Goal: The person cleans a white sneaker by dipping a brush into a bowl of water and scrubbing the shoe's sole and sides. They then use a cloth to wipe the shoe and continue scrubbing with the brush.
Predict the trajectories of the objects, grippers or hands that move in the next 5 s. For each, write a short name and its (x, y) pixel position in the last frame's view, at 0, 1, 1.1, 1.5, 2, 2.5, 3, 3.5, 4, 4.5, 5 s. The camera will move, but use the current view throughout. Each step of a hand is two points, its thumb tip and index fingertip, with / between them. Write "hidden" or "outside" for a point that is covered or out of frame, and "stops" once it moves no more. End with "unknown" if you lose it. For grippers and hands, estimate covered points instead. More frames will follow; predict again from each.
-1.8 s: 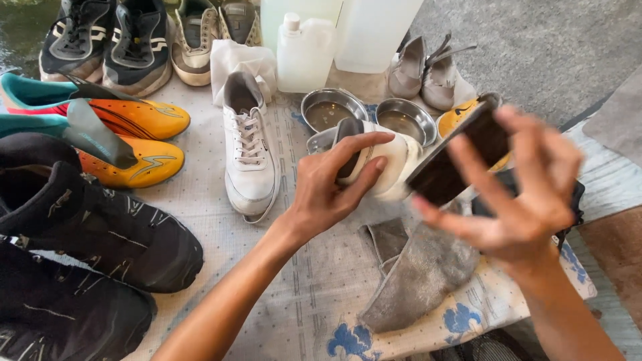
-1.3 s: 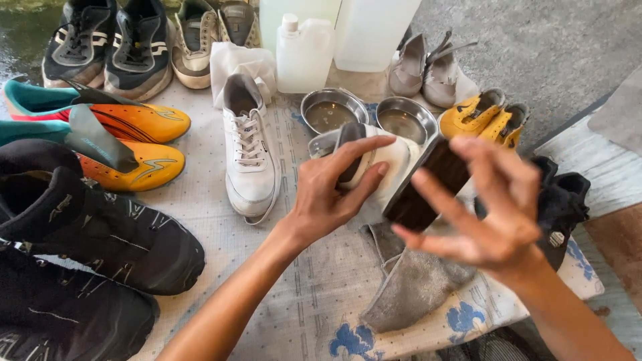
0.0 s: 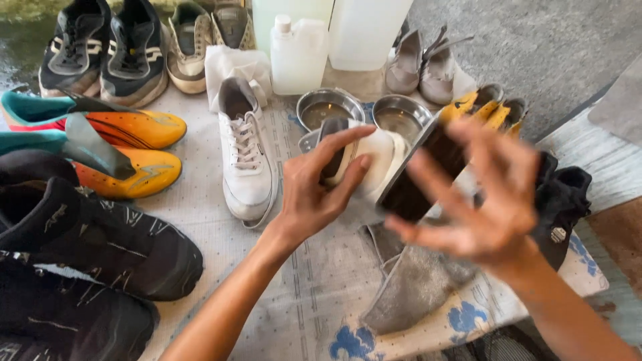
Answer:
white sneaker with cream sole: (361, 160) (357, 160) (356, 156) (351, 156) (342, 149) (340, 149) (341, 147) (339, 146) (335, 152) (338, 150) (349, 158)
black scrub brush with white bristles: (421, 170) (442, 132) (413, 165) (425, 120) (426, 108) (423, 121) (478, 31) (416, 94) (432, 93) (430, 80) (412, 129)
left hand: (368, 158)/(368, 130) (363, 156)/(365, 128) (361, 157)/(363, 128) (357, 151)/(355, 122) (345, 145)/(344, 115) (343, 143)/(342, 113) (339, 136)/(339, 107) (333, 135)/(333, 107) (335, 136)/(334, 109) (337, 137)/(336, 108) (352, 155)/(349, 132)
right hand: (389, 200)/(427, 149) (404, 192)/(434, 126) (390, 213)/(413, 149) (397, 180)/(435, 102) (388, 168)/(432, 107) (380, 177)/(423, 118) (451, 56)/outside (400, 97)/(426, 69) (414, 102)/(440, 67) (411, 86)/(429, 65) (392, 176)/(402, 102)

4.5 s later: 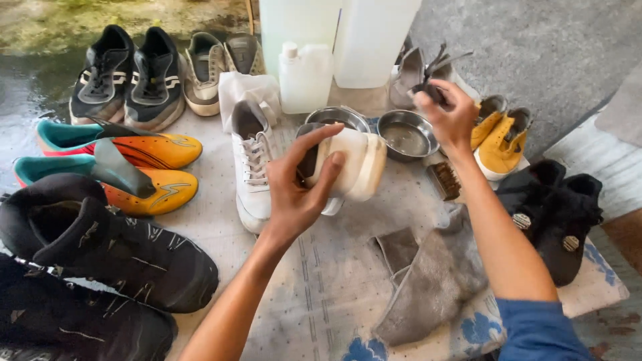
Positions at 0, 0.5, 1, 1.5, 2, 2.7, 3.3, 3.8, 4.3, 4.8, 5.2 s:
white sneaker with cream sole: (341, 165) (351, 172) (364, 182) (372, 191) (372, 188) (363, 182) (368, 183) (367, 184) (366, 181) (369, 180) (344, 167)
black scrub brush with white bristles: (429, 94) (415, 144) (438, 146) (453, 147) (471, 164) (435, 192) (450, 185) (453, 189) (446, 206) (446, 206) (438, 170)
left hand: (339, 153)/(337, 127) (355, 169)/(351, 148) (370, 180)/(366, 162) (373, 184)/(374, 169) (376, 185)/(376, 171) (371, 177)/(370, 161) (374, 179)/(375, 163) (374, 181)/(374, 166) (371, 174)/(375, 160) (373, 168)/(375, 156) (351, 136)/(350, 118)
right hand: (411, 100)/(428, 80) (393, 188)/(398, 119) (404, 191)/(408, 127) (406, 183)/(415, 125) (407, 210)/(420, 141) (385, 231)/(399, 166) (389, 228)/(406, 163) (393, 223)/(410, 162) (386, 228)/(406, 182) (389, 231)/(406, 182) (463, 157)/(424, 142)

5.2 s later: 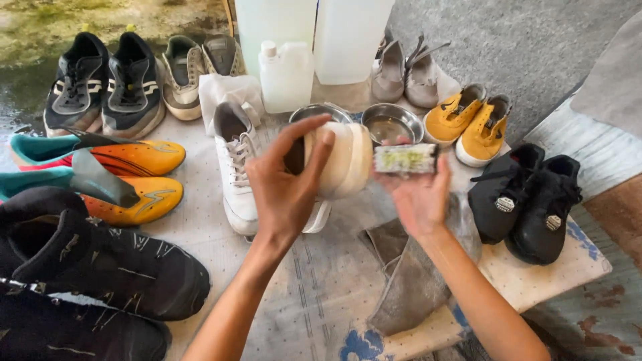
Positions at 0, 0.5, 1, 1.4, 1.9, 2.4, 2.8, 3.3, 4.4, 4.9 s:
white sneaker with cream sole: (326, 165) (320, 165) (316, 166) (315, 164) (329, 153) (331, 150) (324, 151) (329, 154) (328, 160) (357, 180)
black scrub brush with white bristles: (405, 160) (373, 194) stops
grey cloth: (413, 276) (413, 276) (415, 271) (426, 249) (360, 232) (354, 227) hidden hidden (404, 244) (473, 270)
left hand: (331, 135)/(329, 117) (326, 132)/(316, 115) (316, 130)/(310, 119) (316, 130)/(309, 120) (328, 133)/(324, 115) (333, 133)/(326, 112) (325, 139)/(316, 117) (330, 146)/(324, 127) (324, 147)/(321, 131) (358, 171)/(355, 147)
right hand: (444, 150)/(406, 137) (395, 194)/(396, 189) (441, 248)/(438, 238) (474, 223)/(484, 213) (329, 200)/(326, 198) (345, 185)/(340, 188) (402, 133)/(402, 125) (343, 189)/(353, 150) (353, 172)/(356, 148) (431, 212)/(431, 198)

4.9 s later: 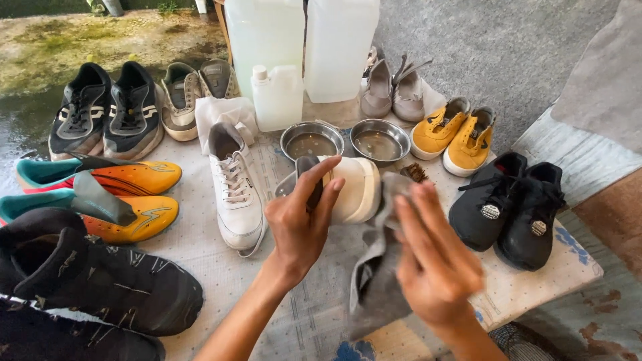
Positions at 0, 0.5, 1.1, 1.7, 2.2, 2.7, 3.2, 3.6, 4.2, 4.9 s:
white sneaker with cream sole: (336, 191) (320, 180) (299, 176) (293, 180) (303, 175) (312, 185) (300, 174) (308, 182) (296, 176) (314, 187)
black scrub brush with white bristles: (357, 205) (357, 205) (357, 205) (357, 205) (357, 205) (375, 170) (381, 107) (366, 107) (331, 170) (349, 135)
grey cloth: (383, 256) (335, 267) (337, 269) (370, 277) (427, 283) stops
left hand: (337, 182)/(332, 160) (311, 163)/(304, 144) (282, 145)/(279, 129) (280, 139)/(272, 125) (297, 162)/(280, 137) (315, 165)/(303, 138) (302, 156)/(291, 129) (311, 157)/(304, 130) (287, 150)/(287, 137) (307, 161)/(306, 141)
right hand: (405, 218)/(401, 204) (338, 241)/(330, 230) (329, 239)/(314, 231) (386, 233)/(375, 220) (367, 224)/(377, 185) (381, 183)/(389, 151) (380, 120)/(381, 101) (379, 102)/(379, 80) (335, 200)/(323, 167) (351, 161)/(335, 138)

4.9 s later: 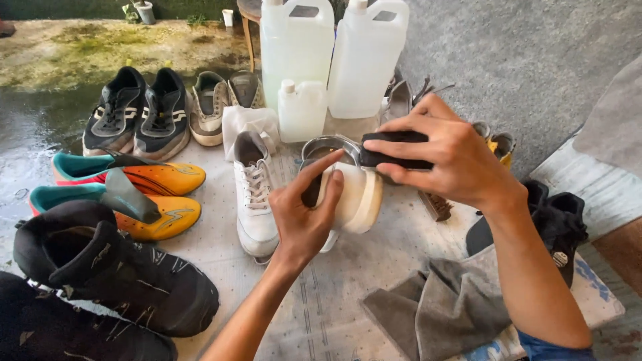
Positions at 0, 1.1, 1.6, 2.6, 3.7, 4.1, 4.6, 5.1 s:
white sneaker with cream sole: (343, 199) (354, 208) (360, 210) (367, 210) (335, 196) (326, 191) (330, 190) (323, 188)
black scrub brush with white bristles: (396, 150) (396, 173) (406, 181) (413, 192) (390, 165) (377, 176) (383, 159) (377, 152)
left hand: (339, 172)/(339, 153) (351, 182)/(353, 162) (358, 187)/(363, 172) (363, 190)/(372, 179) (327, 167)/(331, 156) (318, 162)/(321, 153) (332, 161)/(330, 157) (323, 161)/(320, 159)
right hand: (383, 176)/(369, 152) (401, 215)/(381, 174) (401, 212)/(392, 178) (410, 214)/(397, 186) (381, 187)/(373, 148) (372, 201)/(365, 154) (377, 185)/(369, 144) (368, 181)/(368, 137)

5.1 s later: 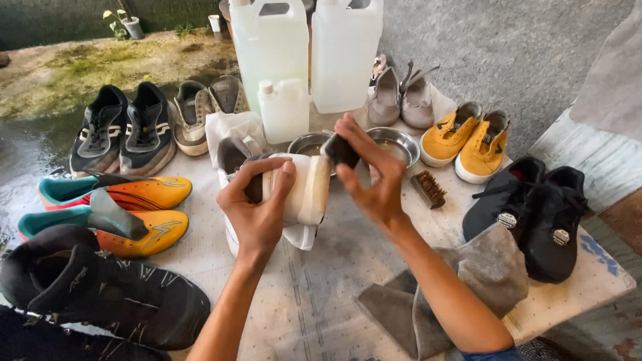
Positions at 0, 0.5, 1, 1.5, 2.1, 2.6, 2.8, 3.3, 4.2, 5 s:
black scrub brush with white bristles: (341, 150) (338, 178) (347, 162) (343, 155) (346, 161) (351, 191) (352, 165) (345, 166) (336, 204) (355, 199)
left hand: (290, 165)/(287, 162) (295, 165)/(290, 162) (301, 168)/(296, 166) (290, 167)/(287, 167) (294, 168)/(290, 168) (302, 175)/(297, 174) (301, 175)/(296, 174) (299, 172)/(298, 175) (309, 175)/(308, 176) (311, 176)/(311, 177)
right hand: (336, 181)/(335, 135) (338, 204)/(334, 145) (344, 192)/(337, 142) (334, 183)/(336, 139) (335, 188)/(336, 144) (346, 213)/(333, 164) (347, 189)/(339, 149) (337, 194)/(339, 151) (319, 225)/(312, 185) (332, 232)/(330, 196)

